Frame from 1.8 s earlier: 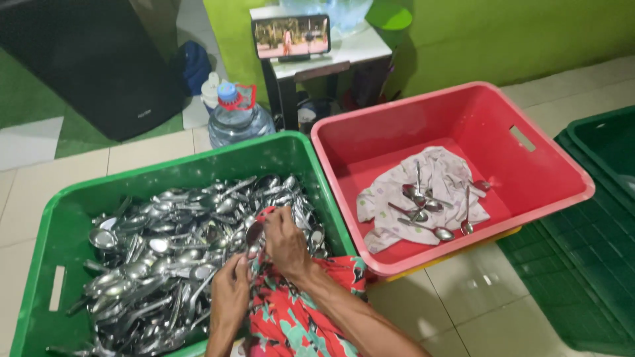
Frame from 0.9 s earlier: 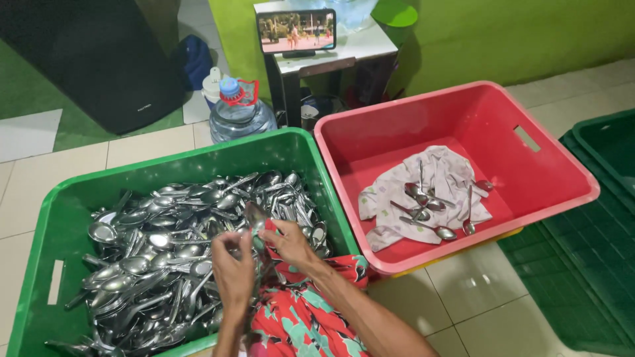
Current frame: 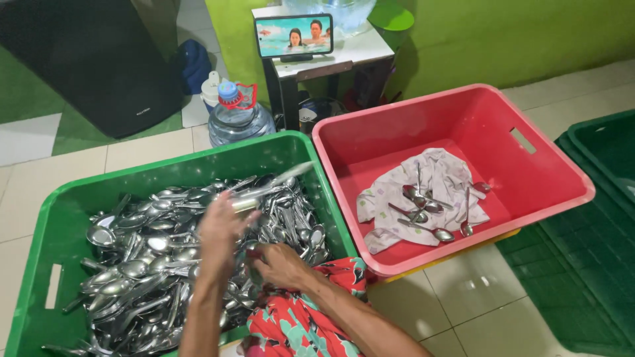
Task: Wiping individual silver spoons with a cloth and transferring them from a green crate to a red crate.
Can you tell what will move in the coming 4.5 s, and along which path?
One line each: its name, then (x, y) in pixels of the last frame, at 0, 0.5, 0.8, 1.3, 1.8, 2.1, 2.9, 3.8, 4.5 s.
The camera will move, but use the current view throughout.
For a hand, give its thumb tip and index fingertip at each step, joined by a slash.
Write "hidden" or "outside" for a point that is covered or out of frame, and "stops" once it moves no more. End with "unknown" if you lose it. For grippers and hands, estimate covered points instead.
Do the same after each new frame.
red floral cloth: (300, 319) (298, 292) (298, 284) (296, 274) (305, 275) (297, 276) (303, 299) (300, 308) (300, 304)
silver spoon: (273, 186) (407, 186) stops
left hand: (230, 203)/(230, 190) (270, 248)/(267, 261) (234, 226)/(248, 235) (236, 223)/(250, 227) (262, 231)/(269, 230) (232, 215)/(246, 211) (250, 263)/(251, 261) (185, 224)/(182, 226) (255, 202)/(253, 203)
right hand: (254, 260)/(252, 265) (282, 222)/(266, 211) (287, 214)/(289, 223) (304, 196)/(291, 190) (301, 195)/(290, 184) (286, 213)/(280, 210) (281, 220)/(300, 203) (269, 244)/(267, 246) (284, 226)/(280, 241)

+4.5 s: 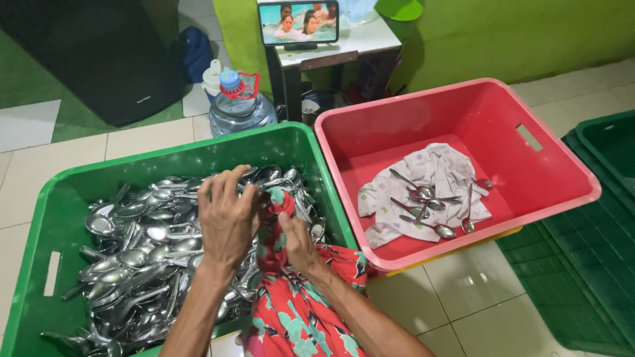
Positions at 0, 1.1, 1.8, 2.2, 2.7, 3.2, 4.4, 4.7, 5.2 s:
silver spoon: (256, 193) hidden hidden (261, 213) (232, 210) (228, 209) (252, 213) (257, 219) (259, 228)
left hand: (256, 193)/(253, 195) (285, 249)/(278, 243) (286, 248)/(285, 243) (259, 231)/(259, 224) (235, 217)/(238, 221) (226, 213)/(227, 219) (245, 234)/(256, 224) (251, 246)/(261, 251) (251, 244)/(266, 244)
right hand: (284, 219)/(279, 234) (299, 199)/(295, 216) (297, 203)/(298, 220) (272, 218)/(269, 219) (253, 240)/(256, 242) (255, 246)/(258, 249) (273, 214)/(275, 209) (262, 223)/(261, 221) (274, 212)/(273, 210)

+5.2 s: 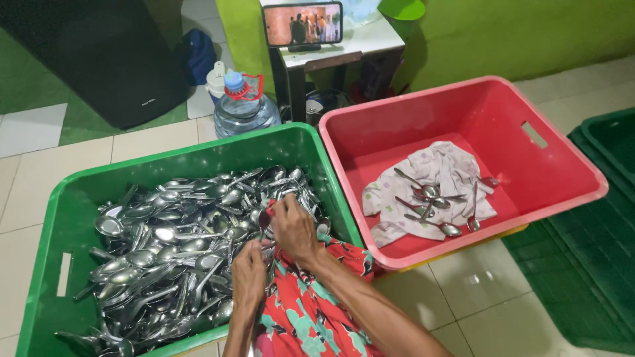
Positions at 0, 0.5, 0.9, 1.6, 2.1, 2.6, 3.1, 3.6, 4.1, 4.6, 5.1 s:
red floral cloth: (308, 302) (309, 304) (308, 297) (309, 294) (307, 305) (308, 302) (304, 282) (311, 296) (302, 289) (302, 301) (309, 301)
silver spoon: (263, 228) (255, 218) (266, 227) (272, 226) (253, 220) (261, 219) (254, 217) (264, 224) (274, 205) (241, 229) (242, 226)
left hand: (256, 244)/(270, 244) (253, 246)/(262, 243) (260, 247)/(270, 249) (265, 249)/(270, 247) (246, 247)/(256, 240) (255, 246)/(258, 241) (255, 244)/(260, 236) (277, 236)/(282, 254) (278, 235)/(278, 246) (213, 210)/(231, 210) (227, 208)/(242, 218)
right hand: (278, 212)/(277, 210) (257, 233)/(247, 219) (278, 203)/(272, 198) (287, 200)/(284, 193) (257, 240)/(254, 234) (266, 226)/(263, 220) (304, 195)/(300, 187) (266, 225)/(265, 224) (281, 210)/(281, 211) (253, 253)/(262, 257) (246, 240)/(248, 231)

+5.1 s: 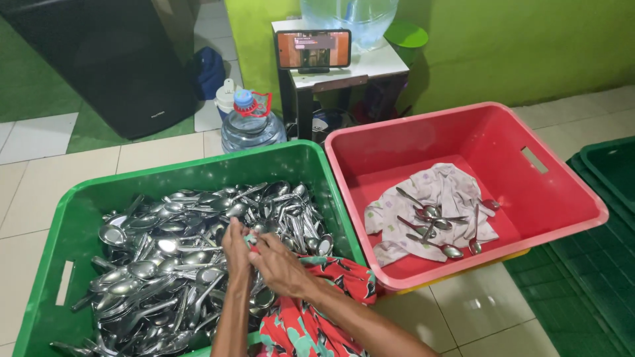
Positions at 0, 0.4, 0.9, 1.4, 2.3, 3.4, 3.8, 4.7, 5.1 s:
silver spoon: (248, 240) (235, 247) (255, 242) (261, 236) (270, 226) (252, 239) (239, 246) (264, 232) (276, 231)
left hand: (234, 221)/(248, 231) (210, 231)/(217, 229) (244, 226)/(256, 220) (262, 242)/(266, 260) (272, 242)/(280, 246) (243, 224)/(255, 230) (217, 227)/(234, 235) (260, 243)/(268, 242) (268, 243)/(277, 241)
right hand: (252, 254)/(254, 245) (260, 272)/(264, 265) (266, 255)/(276, 254) (268, 230)/(263, 209) (272, 230)/(266, 228) (260, 255)/(262, 248) (263, 270)/(267, 270) (285, 224)/(287, 209) (297, 215)/(295, 211)

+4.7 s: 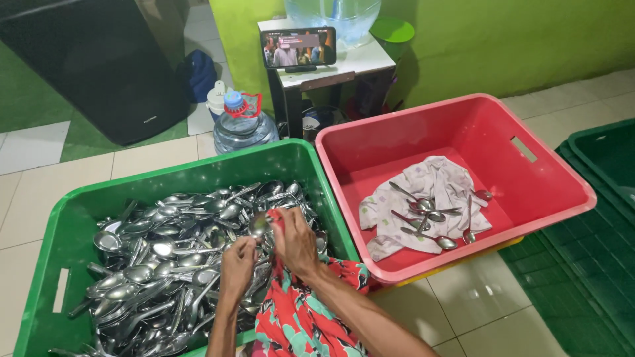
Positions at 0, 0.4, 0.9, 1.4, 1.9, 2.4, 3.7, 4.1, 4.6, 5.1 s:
red floral cloth: (300, 307) (299, 309) (304, 309) (305, 318) (304, 318) (307, 319) (303, 317) (303, 300) (299, 286) (299, 286)
silver spoon: (256, 232) (269, 230) (268, 227) (273, 268) (252, 235) (181, 243) (311, 182) (399, 216) stops
left hand: (253, 243)/(261, 242) (261, 244)/(269, 241) (266, 241)/(277, 246) (243, 234)/(254, 230) (238, 233)/(254, 224) (148, 227)/(170, 213) (255, 184)/(268, 180) (262, 233)/(268, 240) (243, 226)/(257, 239) (237, 224)/(248, 241)
right hand: (276, 224)/(277, 208) (288, 214)/(286, 210) (265, 238)/(263, 228) (254, 253)/(261, 267) (255, 252)/(242, 230) (248, 270)/(264, 287) (266, 264)/(274, 268) (262, 223)/(256, 205) (293, 211)/(282, 212) (288, 216)/(282, 222)

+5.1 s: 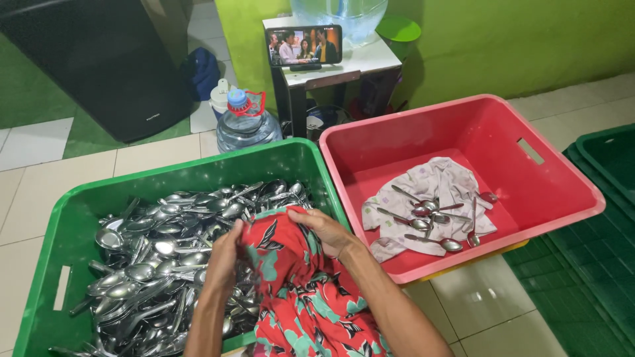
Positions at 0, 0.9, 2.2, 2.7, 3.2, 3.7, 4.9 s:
red floral cloth: (303, 286) (302, 285) (302, 291) (305, 293) (305, 292) (309, 289) (311, 308)
silver spoon: hidden hidden hidden hidden hidden (212, 238) (262, 227)
left hand: (240, 223)/(251, 240) (243, 222)/(250, 223) (276, 246)/(275, 248) (281, 249)/(280, 256) (221, 233)/(216, 226) (209, 231)/(208, 231) (236, 249)/(232, 247)
right hand: (292, 215)/(286, 222) (281, 230)/(292, 233) (290, 219)/(287, 214) (308, 209)/(303, 211) (302, 209)/(300, 206) (301, 210)/(297, 208) (265, 239)/(262, 221)

